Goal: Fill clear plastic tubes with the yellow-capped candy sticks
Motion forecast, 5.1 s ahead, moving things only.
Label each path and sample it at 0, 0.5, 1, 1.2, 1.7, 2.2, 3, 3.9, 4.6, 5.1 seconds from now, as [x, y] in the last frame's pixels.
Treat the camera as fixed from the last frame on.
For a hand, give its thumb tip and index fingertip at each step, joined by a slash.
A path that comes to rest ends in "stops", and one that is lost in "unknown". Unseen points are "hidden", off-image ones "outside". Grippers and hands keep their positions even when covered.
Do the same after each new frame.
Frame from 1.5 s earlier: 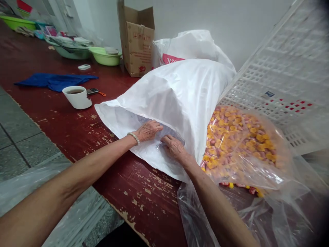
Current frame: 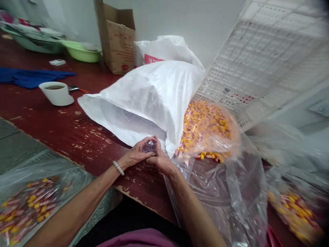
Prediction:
bunch of clear plastic tubes: [150, 146] [143, 146] [144, 147] [144, 149] [161, 167] [172, 175] [160, 167] [173, 183] [167, 170] [176, 180]
left hand: [156, 154]/[157, 142] [156, 153]/[152, 143] [158, 154]/[153, 145] [159, 157]/[154, 146] [172, 179]/[173, 166] [180, 190]/[185, 178] [170, 179]/[170, 170] [184, 191]/[182, 185] [171, 181]/[175, 171] [177, 188]/[182, 182]
right hand: [147, 160]/[152, 136] [215, 158]/[210, 153] [207, 151]/[204, 146] [199, 156]/[200, 152] [217, 161]/[209, 158] [196, 181]/[191, 165] [205, 170]/[207, 171] [176, 199]/[180, 177] [199, 172]/[195, 169] [195, 178]/[189, 172]

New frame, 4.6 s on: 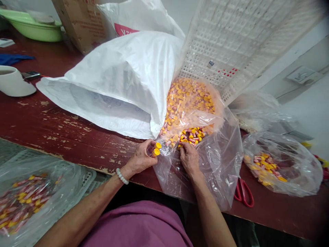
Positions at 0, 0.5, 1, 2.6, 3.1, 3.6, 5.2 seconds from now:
bunch of clear plastic tubes: [153, 150] [162, 157] [159, 159] [119, 158] [3, 208] [32, 200] hidden
left hand: [155, 158]/[158, 148] [160, 162]/[165, 156] [158, 168]/[160, 162] [113, 170]/[121, 155] outside/[10, 190] unknown
right hand: [183, 147]/[179, 144] [174, 150]/[169, 146] [184, 136]/[181, 132] [193, 139]/[189, 135] unknown

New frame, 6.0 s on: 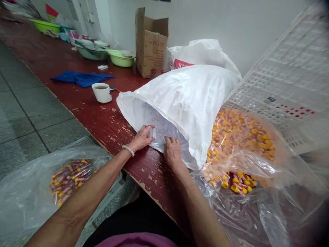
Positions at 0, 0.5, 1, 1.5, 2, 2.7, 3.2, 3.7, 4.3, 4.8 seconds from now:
bunch of clear plastic tubes: [152, 133] [143, 132] [144, 134] [139, 141] [147, 153] [153, 157] [150, 155] [158, 160] [173, 173] [187, 191]
left hand: [153, 138]/[155, 128] [148, 137]/[148, 129] [145, 137]/[152, 132] [145, 142]/[146, 137] [146, 155]/[145, 146] [161, 167]/[161, 155] [160, 162]/[155, 152] [167, 166]/[163, 157] [184, 183]/[181, 173] [194, 201]/[194, 194]
right hand: [167, 145]/[164, 139] [166, 147]/[162, 140] [161, 150]/[161, 145] [163, 153]/[165, 148] [157, 157]/[158, 149] [160, 155]/[161, 146] [166, 154]/[167, 150] [175, 170]/[169, 162] [227, 183]/[228, 182] [206, 199]/[205, 186]

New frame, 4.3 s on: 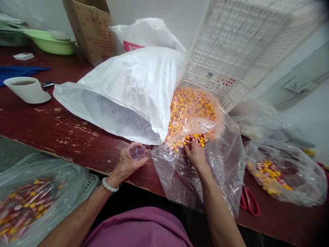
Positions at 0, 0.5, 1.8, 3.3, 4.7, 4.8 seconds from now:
bunch of clear plastic tubes: [137, 152] [151, 161] [156, 158] [157, 158] [159, 166] [159, 160]
left hand: [148, 157]/[144, 149] [157, 167]/[157, 161] [160, 166]/[161, 158] [160, 167]/[159, 158] [161, 171]/[161, 167] [160, 169]/[161, 164]
right hand: [187, 146]/[188, 146] [162, 160]/[161, 151] [179, 148]/[178, 145] [183, 147]/[179, 143] [167, 164]/[161, 161] [179, 151]/[173, 149]

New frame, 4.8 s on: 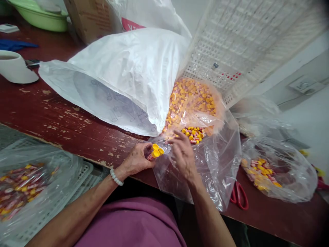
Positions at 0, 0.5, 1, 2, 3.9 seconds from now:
left hand: [153, 161]/[155, 156] [152, 160]/[154, 155] [155, 162]/[157, 159] [151, 165]/[153, 157] outside
right hand: [175, 145]/[168, 142] [181, 138]/[180, 133] [185, 129]/[182, 122] [145, 166]/[146, 142] [153, 122]/[147, 117]

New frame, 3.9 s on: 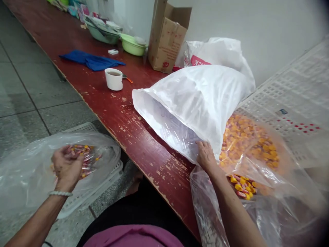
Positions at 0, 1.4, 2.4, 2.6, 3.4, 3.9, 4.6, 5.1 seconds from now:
bunch of clear plastic tubes: hidden hidden hidden hidden hidden [169, 131] [180, 160] [190, 172]
left hand: [90, 148]/[81, 140] [169, 132]/[168, 125] [173, 126]/[164, 127] [172, 128]/[165, 127] [175, 139]/[173, 136] [172, 139]/[172, 134] [189, 172]/[185, 154] [197, 185]/[195, 169]
right hand: [202, 153]/[195, 143] [193, 157]/[186, 143] [196, 155]/[192, 148] [194, 156]/[189, 149] [191, 155]/[188, 147] [187, 155]/[185, 147] [185, 167]/[186, 164] [231, 187]/[229, 187]

